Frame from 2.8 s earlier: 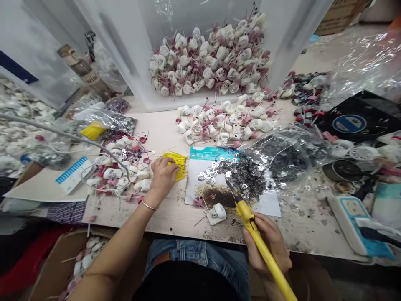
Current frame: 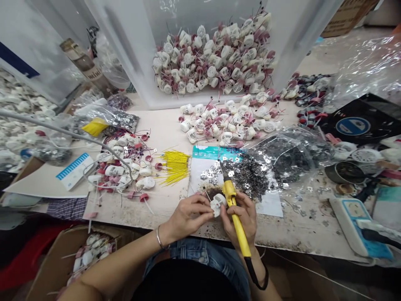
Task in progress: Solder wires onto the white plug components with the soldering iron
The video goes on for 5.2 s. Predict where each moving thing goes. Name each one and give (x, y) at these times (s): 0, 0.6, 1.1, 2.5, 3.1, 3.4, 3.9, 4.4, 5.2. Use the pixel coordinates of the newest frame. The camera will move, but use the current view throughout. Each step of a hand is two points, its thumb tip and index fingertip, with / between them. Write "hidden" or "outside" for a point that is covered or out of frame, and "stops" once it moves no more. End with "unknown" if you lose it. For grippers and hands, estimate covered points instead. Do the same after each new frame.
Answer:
yellow soldering iron: (235, 212) (232, 223) (248, 238) (242, 235) (239, 214) (234, 209) (243, 224) (238, 210) (245, 220)
white plug component with pink cap: (217, 204) (214, 208) (212, 205) (212, 204) (179, 210) hidden hidden hidden hidden
white plug component with pink cap: hidden hidden hidden hidden hidden hidden hidden (209, 195) (217, 204)
left hand: (212, 215)/(214, 216) (209, 209)/(213, 211) (206, 212)/(208, 213) (205, 209)/(206, 212) (177, 222)/(181, 199) (121, 241)/(120, 235) (201, 137)/(203, 138) (202, 185)/(202, 187) (198, 196)/(198, 198)
right hand: (223, 207)/(228, 213) (221, 215)/(222, 223) (241, 236)/(248, 229) (231, 228)/(229, 231) (227, 212)/(231, 219) (225, 205)/(228, 213) (233, 217)/(235, 225) (219, 207)/(230, 211) (231, 211)/(235, 217)

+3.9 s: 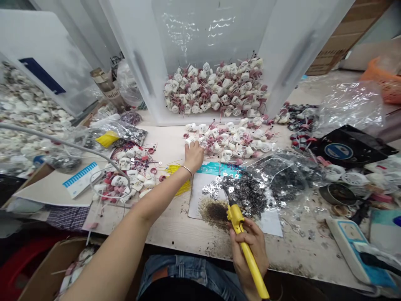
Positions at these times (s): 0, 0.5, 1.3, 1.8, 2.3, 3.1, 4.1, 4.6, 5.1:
yellow soldering iron: (243, 240) (239, 225) (245, 236) (233, 225) (232, 223) (257, 278) (241, 246) (235, 234) (246, 245)
white plug component with pink cap: hidden (211, 209) (218, 218) (218, 218) (218, 216) (221, 217) (221, 218) (217, 220) (217, 223)
left hand: (204, 153)/(206, 155) (205, 199)/(204, 201) (200, 210)/(200, 212) (190, 203)/(193, 200) (204, 218)/(206, 221) (214, 219)/(214, 224) (214, 213)/(214, 214) (212, 209)/(214, 212) (213, 211)/(213, 215)
right hand: (233, 232)/(236, 241) (220, 222)/(230, 226) (231, 226)/(236, 233) (221, 221)/(225, 226) (223, 224)/(226, 228) (261, 292)/(257, 271) unknown

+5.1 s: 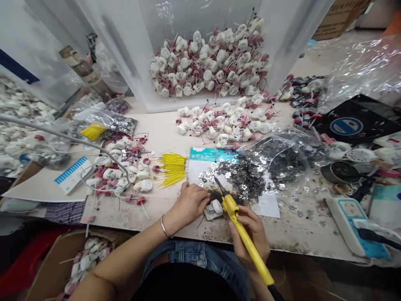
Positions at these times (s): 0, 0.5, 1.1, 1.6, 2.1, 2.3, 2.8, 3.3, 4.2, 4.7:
yellow soldering iron: (241, 230) (251, 249) (251, 247) (239, 223) (245, 207) (258, 224) (284, 263) (273, 254) (235, 216) (239, 218)
white plug component with pink cap: (213, 209) (212, 209) (211, 212) (208, 217) stops
short yellow wire: hidden hidden hidden hidden hidden hidden (184, 166) (203, 178) (209, 185) (213, 189)
left hand: (208, 198)/(208, 202) (205, 195)/(206, 199) (207, 196)/(206, 201) (203, 199)/(201, 203) (181, 177)/(181, 178) (178, 173)/(180, 176) (182, 169)/(185, 172) (201, 181)/(202, 182) (221, 192)/(218, 195) (210, 190)/(211, 189)
right hand: (232, 223)/(234, 219) (245, 245)/(242, 230) (242, 240)/(242, 225) (230, 217)/(227, 216) (244, 209)/(235, 204) (249, 218)/(246, 213) (270, 255)/(273, 262) (259, 247)/(260, 253) (233, 213)/(227, 211) (235, 215)/(230, 214)

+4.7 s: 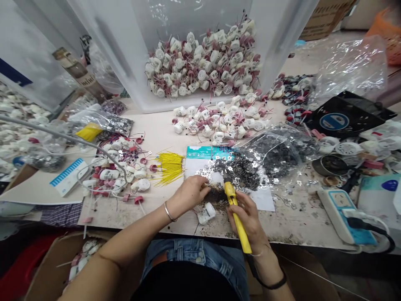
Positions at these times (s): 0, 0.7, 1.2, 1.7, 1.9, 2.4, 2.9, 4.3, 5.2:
yellow soldering iron: (236, 212) (251, 219) (249, 237) (241, 243) (242, 242) (241, 242) (244, 232) (221, 210) (231, 260)
white plug component with pink cap: (206, 213) (206, 213) (206, 213) (206, 213) (206, 213) (206, 213) (206, 213) (203, 206) (203, 208)
short yellow wire: (210, 186) (217, 188) (206, 189) (206, 188) (207, 189) (208, 189) (204, 191) (198, 208) hidden
left hand: (208, 187)/(208, 187) (214, 189)/(210, 194) (203, 190)/(202, 195) (204, 190)/(202, 194) (203, 190)/(203, 194) (204, 190)/(203, 194) (200, 194)/(200, 196) (199, 209)/(201, 212) (193, 213)/(197, 217)
right hand: (232, 210)/(227, 209) (240, 209)/(241, 213) (246, 240)/(252, 225) (236, 237)/(232, 222) (237, 238)/(236, 225) (236, 237)/(233, 222) (233, 225)/(237, 217) (207, 209)/(209, 215) (236, 270)/(227, 254)

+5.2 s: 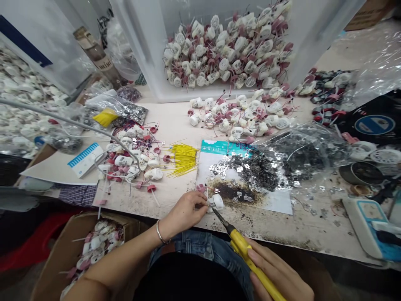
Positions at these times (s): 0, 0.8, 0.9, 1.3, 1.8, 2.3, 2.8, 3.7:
yellow soldering iron: (249, 257) (253, 244) (235, 220) (234, 224) (244, 219) (240, 205) (246, 184) hidden
white plug component with pink cap: (216, 202) (215, 203) (215, 202) (211, 210) hidden hidden hidden hidden
left hand: (206, 207)/(210, 211) (206, 207)/(208, 215) (206, 207)/(208, 214) (210, 225)/(213, 204) (142, 225)/(143, 222) (212, 179)/(210, 178) (201, 188)/(204, 187) (244, 138)/(233, 135)
right hand: (254, 268)/(246, 251) (236, 228)/(234, 230) (225, 214)/(226, 220) (221, 216)/(225, 224) (231, 209)/(235, 217) (228, 193)/(231, 201) (234, 174)/(237, 182) unknown

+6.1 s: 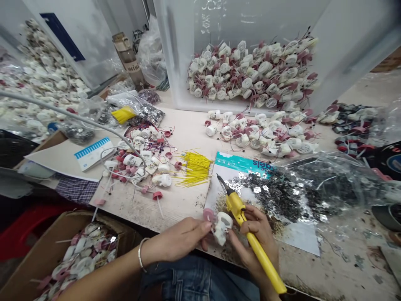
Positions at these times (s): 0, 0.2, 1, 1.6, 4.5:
yellow soldering iron: (249, 234) (246, 232) (256, 244) (264, 255) hidden
white plug component with pink cap: (221, 227) (226, 223) (233, 220) (228, 218) (234, 216)
left hand: (213, 221)/(210, 249) (194, 217)/(197, 215) (200, 226)/(201, 233) (214, 225)/(218, 227) (225, 222)/(225, 227)

